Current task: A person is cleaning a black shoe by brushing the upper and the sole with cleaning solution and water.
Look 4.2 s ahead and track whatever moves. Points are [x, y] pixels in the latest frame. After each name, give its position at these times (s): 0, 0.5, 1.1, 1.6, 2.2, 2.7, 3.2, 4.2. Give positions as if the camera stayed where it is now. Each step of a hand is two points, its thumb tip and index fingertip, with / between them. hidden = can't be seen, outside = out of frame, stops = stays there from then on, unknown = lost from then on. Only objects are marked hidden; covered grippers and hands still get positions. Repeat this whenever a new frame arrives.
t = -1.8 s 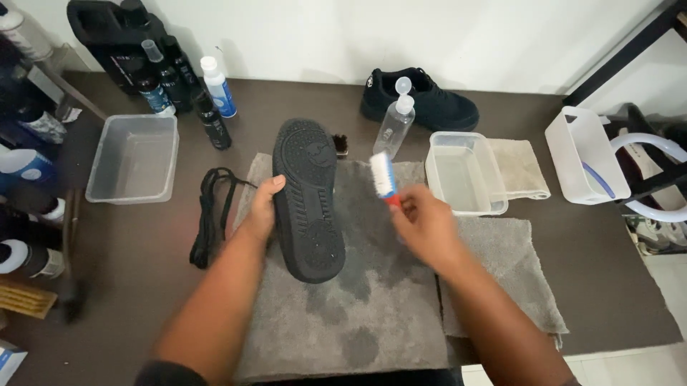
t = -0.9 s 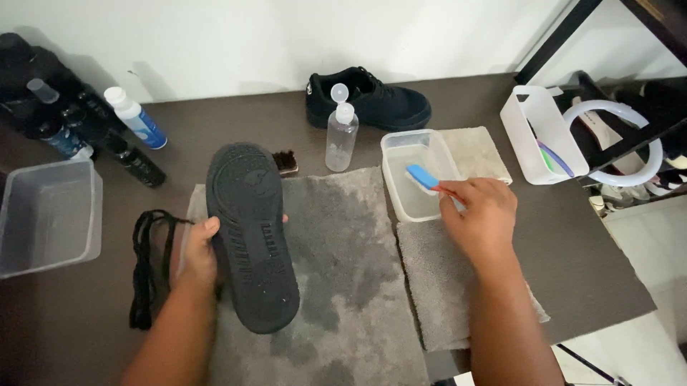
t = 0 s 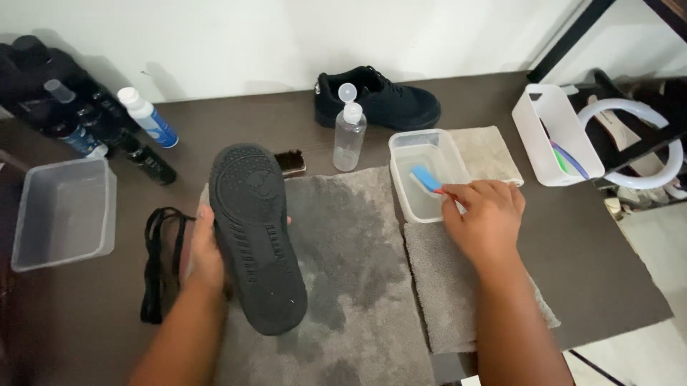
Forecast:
black sneaker: [258, 238] [298, 325] [302, 314] [307, 280] [306, 278] [303, 279] [304, 281] [309, 280]
blue and red scrub brush: [436, 187] [428, 185] [428, 186] [426, 185] [426, 186] [432, 177] [440, 164] [434, 166]
left hand: [209, 211]/[236, 200] [251, 295]/[292, 237] [263, 289]/[296, 241] [269, 237]/[298, 231] [268, 233]/[297, 230] [269, 234]/[278, 244] [264, 232]/[283, 230] [259, 220]/[296, 212]
right hand: [450, 201]/[444, 192] [449, 194]/[442, 188] [448, 194]/[442, 189] [451, 194]/[443, 186] [448, 194]/[442, 187] [455, 189]/[448, 182] [456, 182]/[451, 174] [454, 185]/[448, 173]

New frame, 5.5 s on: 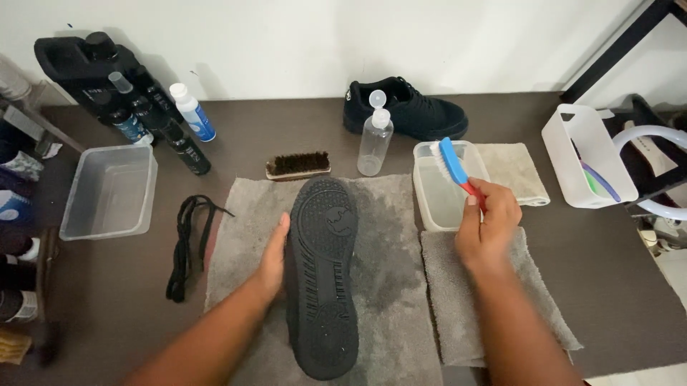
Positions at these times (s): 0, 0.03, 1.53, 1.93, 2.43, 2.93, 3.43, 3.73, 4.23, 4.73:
blue and red scrub brush: [459, 176] [459, 176] [464, 173] [468, 173] [472, 173] [476, 175] [476, 176] [476, 176] [481, 175] [482, 174]
right hand: [474, 194]/[470, 183] [474, 194]/[470, 183] [482, 192]/[476, 181] [490, 200]/[485, 183] [492, 199]/[493, 182] [495, 202]/[499, 183] [495, 200]/[498, 182] [498, 203]/[502, 183] [496, 202]/[507, 174] [494, 201]/[506, 173]

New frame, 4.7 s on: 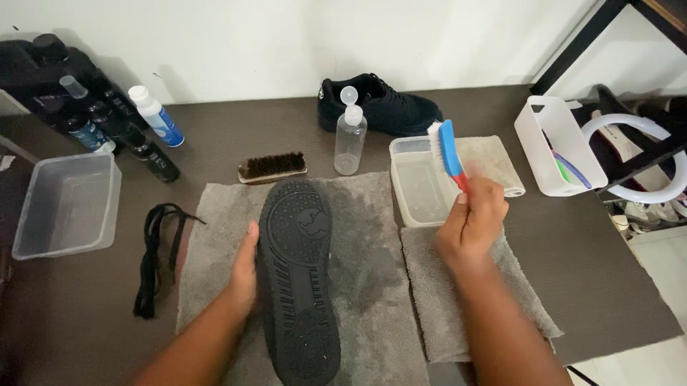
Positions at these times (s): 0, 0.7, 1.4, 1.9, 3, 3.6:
right hand: [467, 193]/[476, 164] [470, 192]/[476, 161] [466, 190]/[462, 162] [468, 190]/[463, 163] stops

